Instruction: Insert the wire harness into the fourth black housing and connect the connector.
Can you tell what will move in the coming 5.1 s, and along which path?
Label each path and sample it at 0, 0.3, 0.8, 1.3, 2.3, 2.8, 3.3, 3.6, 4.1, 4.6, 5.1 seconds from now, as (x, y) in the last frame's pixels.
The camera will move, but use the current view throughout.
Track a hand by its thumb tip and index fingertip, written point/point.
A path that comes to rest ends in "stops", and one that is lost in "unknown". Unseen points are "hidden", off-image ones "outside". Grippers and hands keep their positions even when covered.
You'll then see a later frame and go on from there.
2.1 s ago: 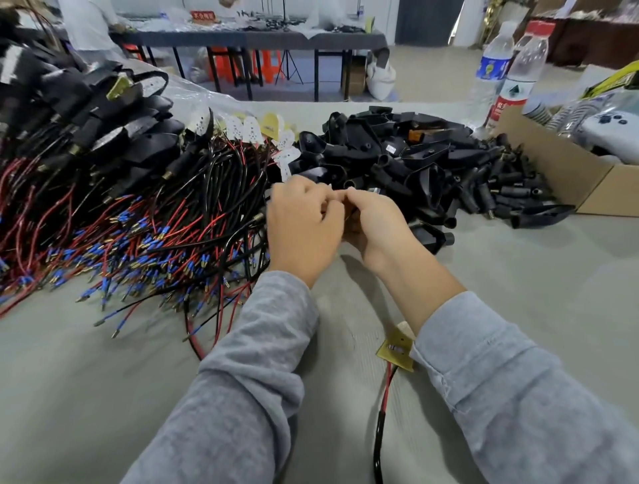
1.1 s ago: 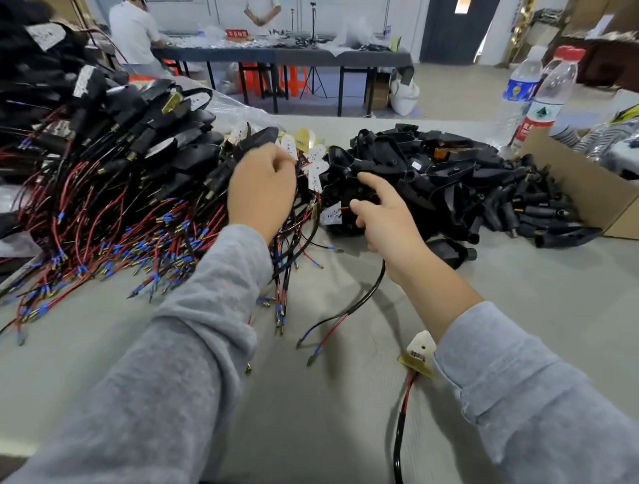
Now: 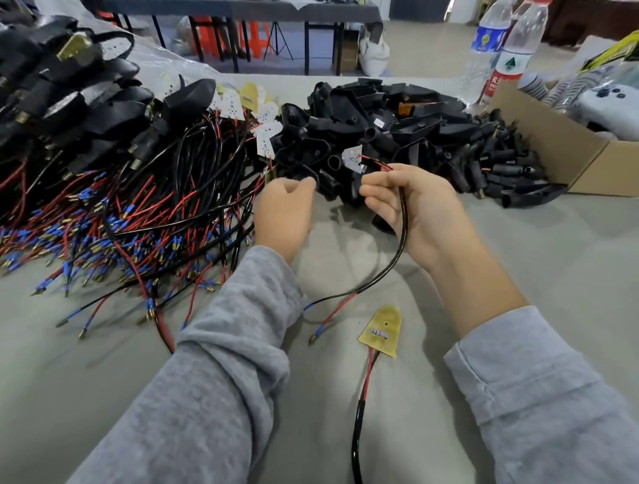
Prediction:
red and black wire harness with white LED board: (401, 245) (402, 241) (391, 234) (394, 247) (400, 227) (401, 187) (425, 186) (425, 186) (441, 181) (450, 178) (446, 177)
black plastic lamp housing: hidden (306, 161) (313, 159) (360, 171) (346, 177) (337, 172) (310, 175) (329, 169) (350, 187) stops
left hand: (309, 181)/(309, 199) (295, 165)/(314, 180) (313, 158)/(326, 178) (373, 199)/(353, 208) (342, 210)/(359, 202) (333, 207)/(341, 202) (315, 215)/(318, 176) (321, 208)/(328, 174) (361, 221)/(360, 191) (365, 201)/(363, 168) (369, 208)/(360, 173)
right hand: (385, 179)/(377, 167) (393, 159)/(379, 164) (412, 155)/(387, 154) (372, 181)/(378, 184) (434, 152)/(414, 176) (370, 175)/(361, 198) (387, 164)/(378, 199) (389, 166)/(369, 181) (382, 188)/(384, 183) (392, 179)/(395, 174) (387, 178)/(389, 173)

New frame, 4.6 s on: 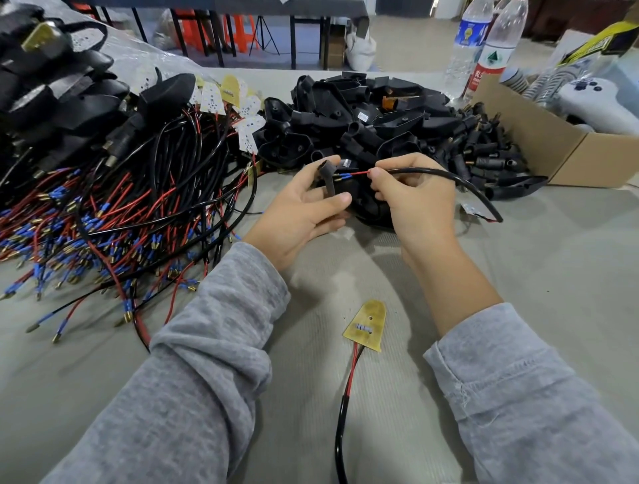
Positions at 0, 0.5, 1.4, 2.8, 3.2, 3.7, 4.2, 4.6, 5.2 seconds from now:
red and black wire harness with white LED board: (432, 172) (428, 171) (409, 176) (412, 158) (416, 161) (383, 168) (383, 177) (357, 213) (356, 220)
black plastic lamp housing: (332, 180) (334, 184) (353, 184) (382, 179) (388, 174) (371, 176) (375, 184) (367, 177) (368, 175)
left hand: (348, 196)/(346, 162) (353, 203)/(343, 167) (348, 201)/(345, 177) (357, 213)/(360, 201) (370, 207)/(367, 181) (366, 215)/(366, 189) (368, 220)/(372, 200) (370, 202)/(379, 194) (368, 211)/(375, 210)
right hand: (375, 173)/(377, 169) (370, 173)/(372, 167) (349, 185)/(359, 184) (402, 148)/(382, 167) (397, 154)/(382, 179) (363, 165)/(363, 190) (410, 149)/(392, 167) (359, 180)/(356, 198) (380, 152)/(363, 177)

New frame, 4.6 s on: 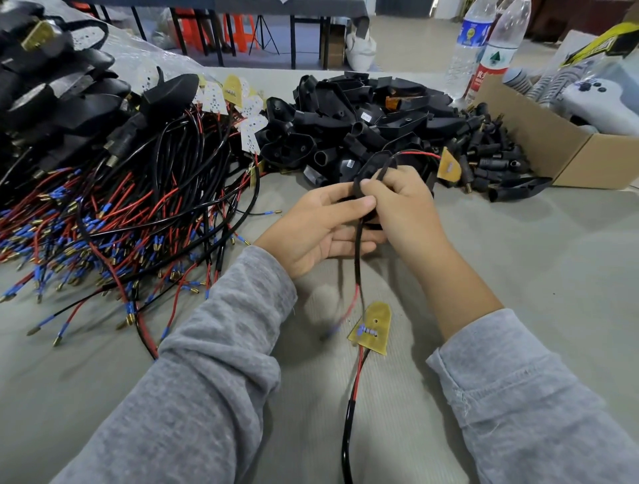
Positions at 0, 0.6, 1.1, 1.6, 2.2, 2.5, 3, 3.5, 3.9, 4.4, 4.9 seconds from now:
red and black wire harness with white LED board: (361, 215) (361, 221) (337, 224) (323, 232) (331, 239) (337, 249) (348, 241) (342, 239) (332, 252) (301, 290) (300, 292)
black plastic lamp housing: (372, 178) (373, 176) (351, 156) (335, 147) (368, 167) (394, 190) (388, 191) (390, 185) (385, 182) (364, 185) (378, 185)
left hand: (375, 203)/(384, 195) (373, 212)/(380, 211) (356, 191)/(362, 195) (337, 178)/(336, 180) (362, 196)/(360, 195) (379, 222)/(378, 212) (374, 206)/(383, 223) (375, 208)/(386, 220) (378, 199)/(385, 218) (361, 191)/(360, 206) (371, 201)/(367, 217)
right hand: (363, 180)/(361, 198) (385, 152)/(368, 178) (347, 178)/(341, 163) (392, 163)/(367, 176) (421, 151)/(403, 165) (434, 137)/(424, 168) (426, 149)/(417, 138) (407, 150)/(397, 139) (403, 150)/(391, 145) (362, 164)/(353, 172) (390, 153)/(383, 155)

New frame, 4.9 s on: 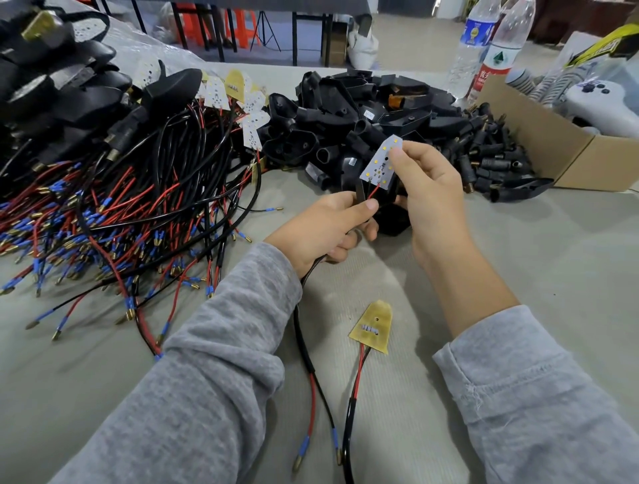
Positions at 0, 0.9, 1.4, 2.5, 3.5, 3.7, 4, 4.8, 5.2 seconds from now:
red and black wire harness with white LED board: (301, 289) (301, 282) (304, 280) (289, 294) (386, 194) (418, 219) (450, 228) (449, 229) (435, 245)
black plastic lamp housing: (380, 183) (359, 179) (357, 179) (241, 145) (279, 164) (315, 182) (354, 217) (363, 252) (359, 266)
black cylindrical connector stem: hidden hidden hidden hidden hidden hidden hidden (484, 145) (423, 114)
left hand: (373, 199)/(368, 215) (361, 202)/(361, 210) (364, 196)/(358, 209) (249, 150)/(271, 164) (287, 168)/(271, 146) (318, 185)/(305, 167) (354, 223)/(362, 195) (363, 266)/(390, 228) (356, 274)/(388, 252)
right hand: (393, 150)/(385, 152) (367, 169)/(362, 149) (369, 164)/(386, 130) (304, 253)/(280, 197) (475, 175)/(459, 170) (503, 185)/(488, 179) (500, 178)/(500, 174) (477, 144)/(473, 145) (412, 116)/(408, 107)

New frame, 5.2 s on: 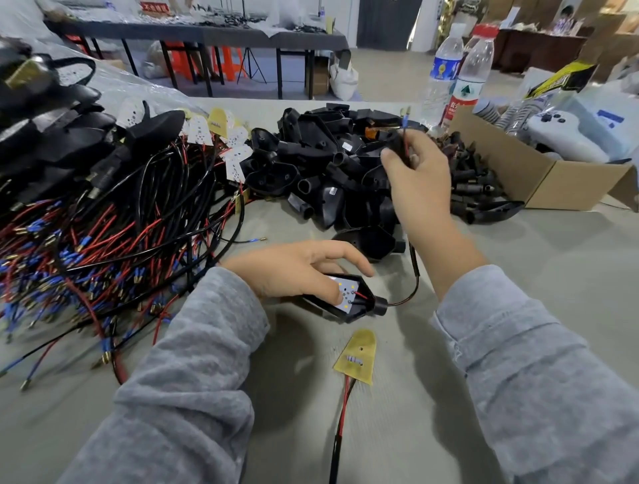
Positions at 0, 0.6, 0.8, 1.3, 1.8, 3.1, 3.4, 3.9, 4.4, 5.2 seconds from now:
red and black wire harness with white LED board: (415, 271) (387, 264) (393, 288) (403, 306) (394, 291) (377, 278) (383, 278) (401, 299) (405, 300) (399, 305)
black plastic lamp housing: (341, 296) (314, 242) (341, 279) (342, 305) (340, 328) stops
black cylindrical connector stem: (396, 148) (420, 158) (390, 178) (367, 188) (344, 178) (256, 167) (269, 166) (296, 174) (283, 190) (254, 194)
left hand: (340, 303)/(370, 280) (310, 246)/(333, 218) (336, 287)/(364, 263) (350, 304)/(361, 283) (309, 204)/(314, 190) (263, 178)/(275, 174) (274, 181)/(292, 177) (298, 189)/(313, 187) (281, 209)/(291, 199) (297, 205)/(275, 202)
right hand: (386, 150)/(382, 141) (412, 156)/(413, 148) (383, 173)/(383, 160) (356, 190)/(351, 184) (335, 187)/(329, 171) (327, 212)/(318, 223) (331, 212)/(317, 219) (331, 202)/(322, 201) (345, 195)/(339, 203) (333, 199)/(332, 209)

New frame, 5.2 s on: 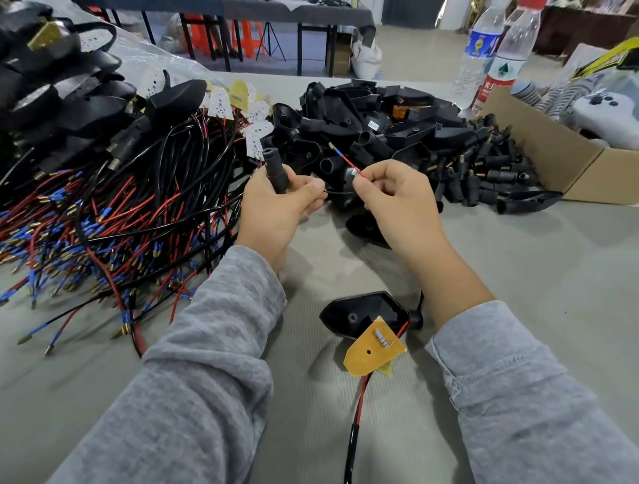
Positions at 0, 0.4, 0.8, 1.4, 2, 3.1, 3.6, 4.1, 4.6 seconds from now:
red and black wire harness with white LED board: (421, 294) (417, 281) (421, 283) (423, 288) (423, 290) (421, 293) (421, 292) (411, 277) (410, 275)
black cylindrical connector stem: (276, 171) (279, 173) (294, 178) (322, 187) (315, 179) (346, 193) (347, 187) (343, 183) (347, 180)
left hand: (319, 185)/(297, 180) (321, 185)/(302, 178) (318, 179)/(307, 193) (327, 194)/(326, 192) (320, 187)/(321, 178) (334, 208)/(333, 184) (324, 186)/(321, 164) (299, 180)/(294, 166) (317, 176)/(325, 173)
right hand: (358, 179)/(356, 190) (353, 172)/(348, 185) (366, 167)/(368, 186) (378, 166)/(384, 185) (371, 171)/(377, 189) (382, 176)/(361, 169) (364, 174)/(355, 186) (347, 188)/(345, 185) (354, 185)/(349, 188)

